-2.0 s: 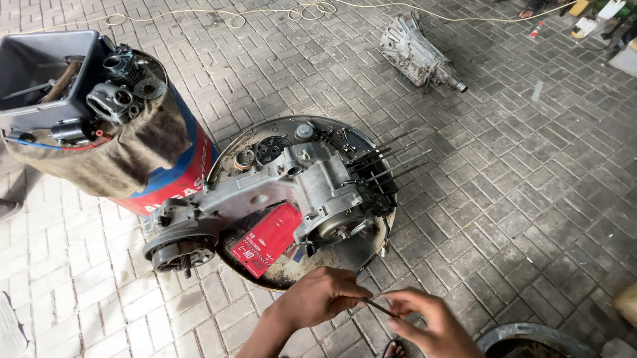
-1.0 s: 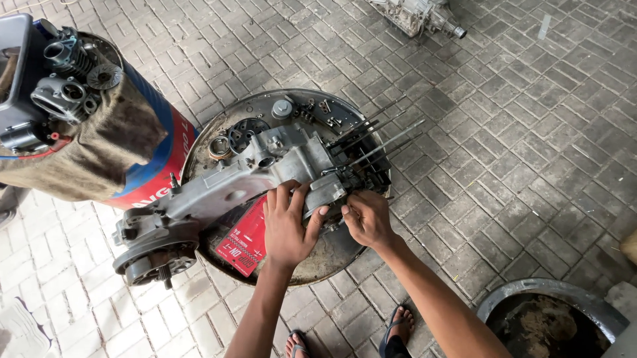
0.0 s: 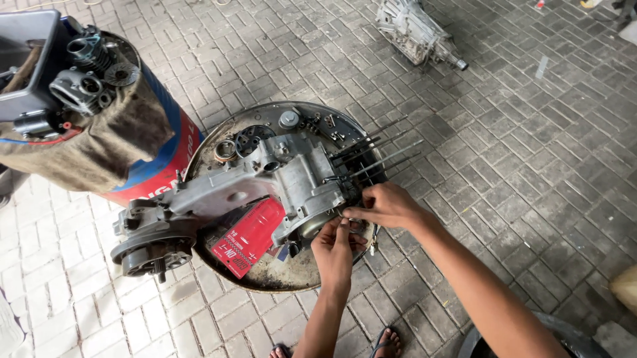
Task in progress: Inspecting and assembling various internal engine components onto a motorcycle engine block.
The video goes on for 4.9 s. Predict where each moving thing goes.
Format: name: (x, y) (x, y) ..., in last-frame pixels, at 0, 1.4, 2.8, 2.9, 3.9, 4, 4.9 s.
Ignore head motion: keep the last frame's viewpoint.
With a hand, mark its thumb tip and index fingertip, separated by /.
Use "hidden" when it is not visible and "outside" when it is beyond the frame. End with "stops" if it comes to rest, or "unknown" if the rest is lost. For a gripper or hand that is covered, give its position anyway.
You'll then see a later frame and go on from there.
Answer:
thin metal rod tool: (356, 216) (365, 210) (370, 207) stops
left hand: (345, 219)/(354, 220) (343, 214)/(362, 213) (316, 210)/(318, 217) (314, 176)/(313, 173) (317, 182)/(317, 195) stops
right hand: (345, 215)/(372, 214) (366, 214)/(383, 222) (361, 213)/(392, 212) (362, 211)/(383, 216) (367, 212)/(391, 213) (366, 214)/(393, 209) (366, 215)/(391, 206)

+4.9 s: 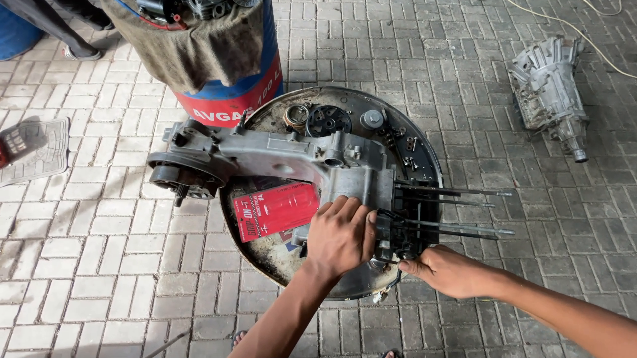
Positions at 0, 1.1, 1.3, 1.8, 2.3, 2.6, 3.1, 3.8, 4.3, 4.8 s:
thin metal rod tool: (410, 259) (408, 267) (407, 267) (407, 266) hidden hidden hidden hidden (398, 274) (408, 282)
right hand: (398, 266)/(430, 274) (394, 263)/(413, 293) (394, 265)/(416, 293) (393, 266)/(417, 293) (381, 272)/(396, 287) (367, 265)/(379, 276) unknown

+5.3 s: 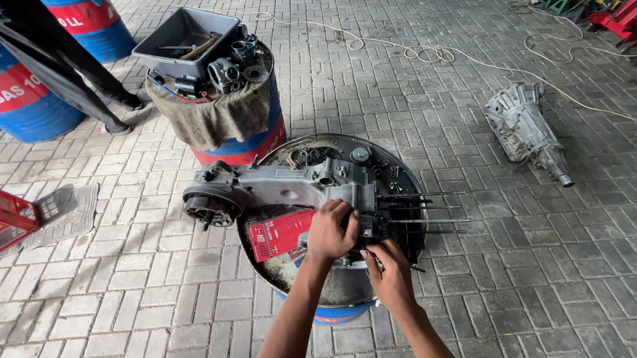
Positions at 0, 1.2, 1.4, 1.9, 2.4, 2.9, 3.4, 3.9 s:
left hand: (356, 214)/(348, 223) (353, 213)/(346, 221) (353, 212)/(348, 221) (350, 210)/(345, 220) (337, 210)/(332, 224) stops
right hand: (365, 253)/(364, 250) (390, 253)/(410, 267) (387, 255)/(413, 263) (388, 255)/(417, 264) (388, 255)/(415, 267) (386, 257)/(417, 262) stops

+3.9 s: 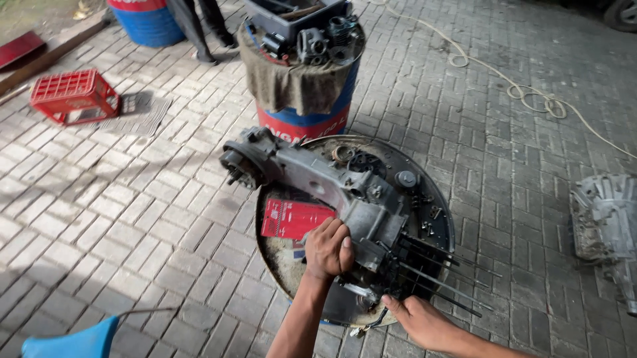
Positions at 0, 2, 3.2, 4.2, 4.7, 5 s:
thin metal rod tool: hidden (393, 283) (313, 247) (312, 250) (314, 251) (316, 253)
left hand: (348, 235)/(342, 242) (350, 239)/(343, 246) (300, 239)/(295, 249) (294, 238)/(292, 233) (290, 232)/(298, 230) (290, 235)/(297, 227)

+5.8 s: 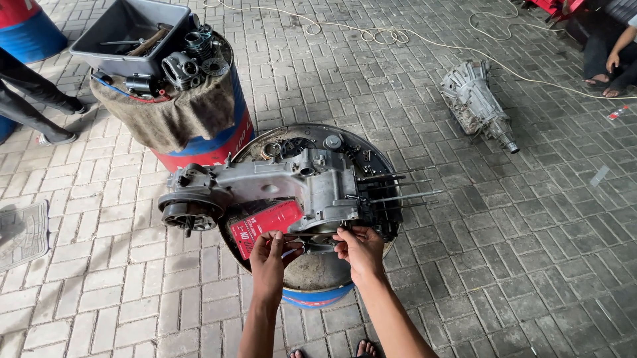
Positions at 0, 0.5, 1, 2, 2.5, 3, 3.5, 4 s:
thin metal rod tool: (311, 235) (310, 236) (311, 230) (313, 239) (315, 241) (316, 241) (331, 239) (327, 245)
left hand: (278, 233)/(283, 237) (277, 234)/(285, 242) (279, 235)/(282, 242) (290, 261)/(289, 238) (300, 259)/(294, 245) (288, 241)/(289, 247) (347, 218)/(351, 197) (347, 217)/(350, 196)

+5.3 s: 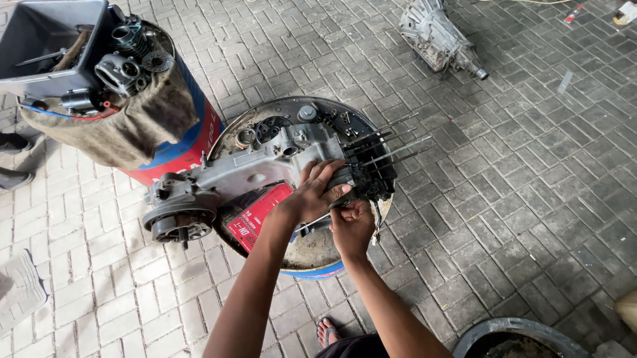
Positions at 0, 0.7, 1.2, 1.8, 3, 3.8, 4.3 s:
thin metal rod tool: (315, 222) (314, 202) (343, 200) (357, 183) hidden (388, 241) (373, 250)
left hand: (350, 186)/(345, 162) (310, 168)/(320, 163) (314, 148)/(345, 157) (328, 174)/(328, 179) (325, 172)/(323, 175) (328, 229)/(325, 217) (323, 247)/(326, 241)
right hand: (333, 209)/(342, 207) (337, 201)/(339, 205) (337, 203)/(348, 197) (346, 194)/(341, 203) (422, 223)/(421, 240) (383, 257)/(384, 279) (376, 281)/(391, 302)

